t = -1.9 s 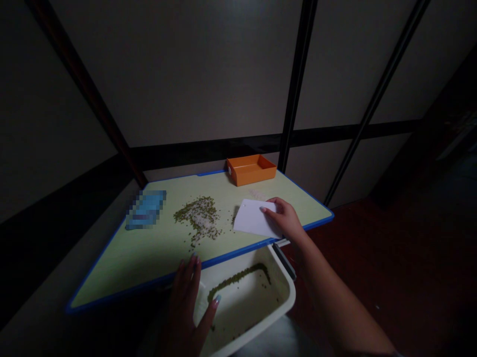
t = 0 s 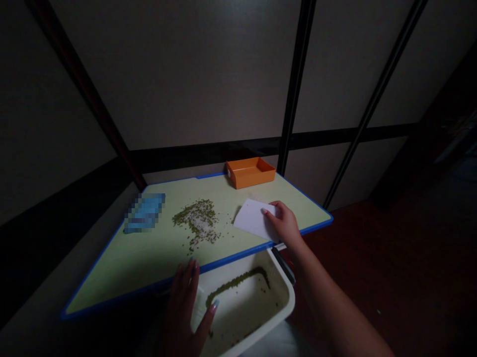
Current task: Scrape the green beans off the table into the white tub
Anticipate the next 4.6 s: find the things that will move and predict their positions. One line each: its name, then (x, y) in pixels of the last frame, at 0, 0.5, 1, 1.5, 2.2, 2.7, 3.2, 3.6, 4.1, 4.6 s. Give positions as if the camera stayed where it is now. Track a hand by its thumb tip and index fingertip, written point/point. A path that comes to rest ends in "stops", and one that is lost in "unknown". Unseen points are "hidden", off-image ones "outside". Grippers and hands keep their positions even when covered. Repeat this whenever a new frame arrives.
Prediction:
white plastic scraper: (256, 219) (260, 217) (266, 211) (259, 215) (258, 214) (265, 211) (264, 210) (259, 211) (261, 212) (270, 203)
right hand: (265, 210)/(267, 209) (269, 209)/(270, 207) (277, 204)/(279, 204) (269, 206)/(271, 206) (268, 207)/(268, 205) (277, 204)/(279, 201) (275, 203)/(270, 197) (272, 202)/(269, 197) (267, 206)/(272, 199) (278, 204)/(284, 212)

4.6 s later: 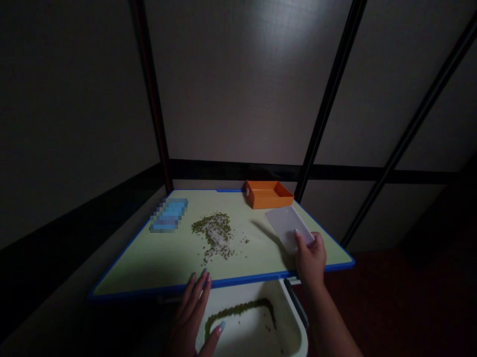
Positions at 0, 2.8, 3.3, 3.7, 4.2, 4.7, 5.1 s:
white plastic scraper: (289, 229) (269, 219) (297, 212) (305, 211) (303, 214) (303, 215) (299, 216)
right hand: (298, 232)/(303, 241) (280, 232)/(272, 216) (310, 213)/(312, 208) (318, 208)/(315, 211) (316, 213)/(315, 211) (315, 213)/(315, 209) (308, 210)/(309, 207)

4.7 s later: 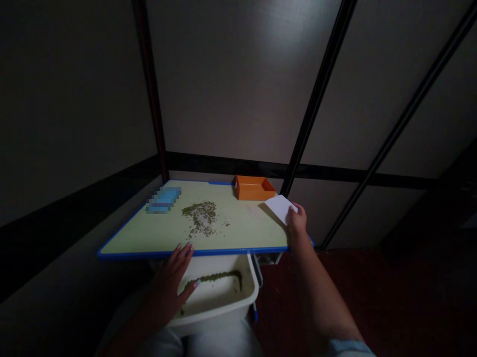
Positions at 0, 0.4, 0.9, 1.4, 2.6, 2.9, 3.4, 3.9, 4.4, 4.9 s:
white plastic scraper: (281, 208) (276, 208) (248, 211) (247, 214) (246, 213) (246, 214) (247, 214) (246, 214) stops
left hand: (192, 279)/(193, 250) (195, 281)/(194, 250) (197, 282)/(195, 251) (202, 281)/(196, 249) stops
right hand: (290, 207)/(292, 204) (283, 203)/(285, 201) (252, 204)/(255, 201) (251, 207)/(253, 203) (251, 208)/(253, 203) (251, 208)/(253, 204) (252, 207)/(254, 204) (250, 207)/(253, 205) (249, 209)/(250, 206) (247, 209)/(248, 206)

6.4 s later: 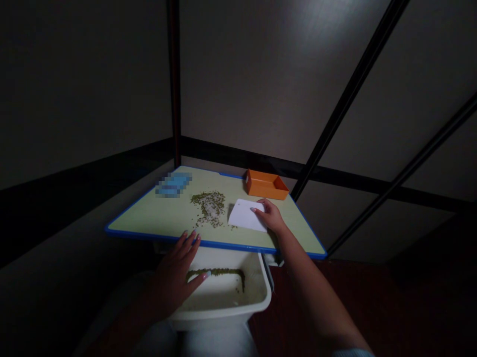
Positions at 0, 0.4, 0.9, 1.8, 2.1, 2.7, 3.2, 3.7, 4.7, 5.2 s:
white plastic scraper: (247, 215) (244, 216) (242, 218) (238, 228) (239, 228) (239, 229) (258, 205) (249, 216) (259, 207) (248, 215)
right hand: (253, 209)/(257, 206) (250, 210)/(253, 208) (248, 213)/(250, 210) (242, 223)/(248, 222) (243, 223)/(249, 224) (243, 223)/(250, 223) (265, 200)/(269, 204) (255, 209)/(260, 211) (266, 203)/(270, 208) (255, 209)/(259, 210)

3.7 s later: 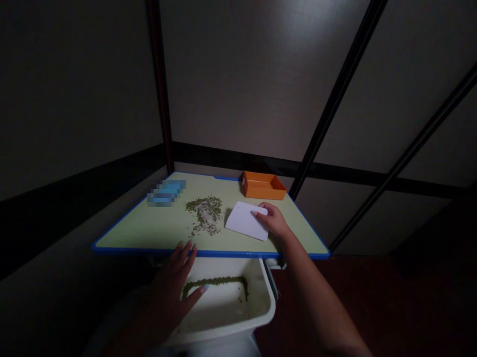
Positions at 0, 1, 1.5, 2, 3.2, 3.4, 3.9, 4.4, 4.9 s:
white plastic scraper: (247, 220) (258, 210) (247, 219) (255, 205) (253, 219) (254, 216) (242, 226) (255, 217) (242, 226)
right hand: (253, 213)/(258, 214) (264, 205)/(268, 209) (253, 212)/(257, 213) (262, 204)/(262, 206) (268, 207)/(262, 214) (269, 205)/(263, 212) (253, 219)/(249, 224) (267, 205)/(263, 215) (252, 221)/(248, 225)

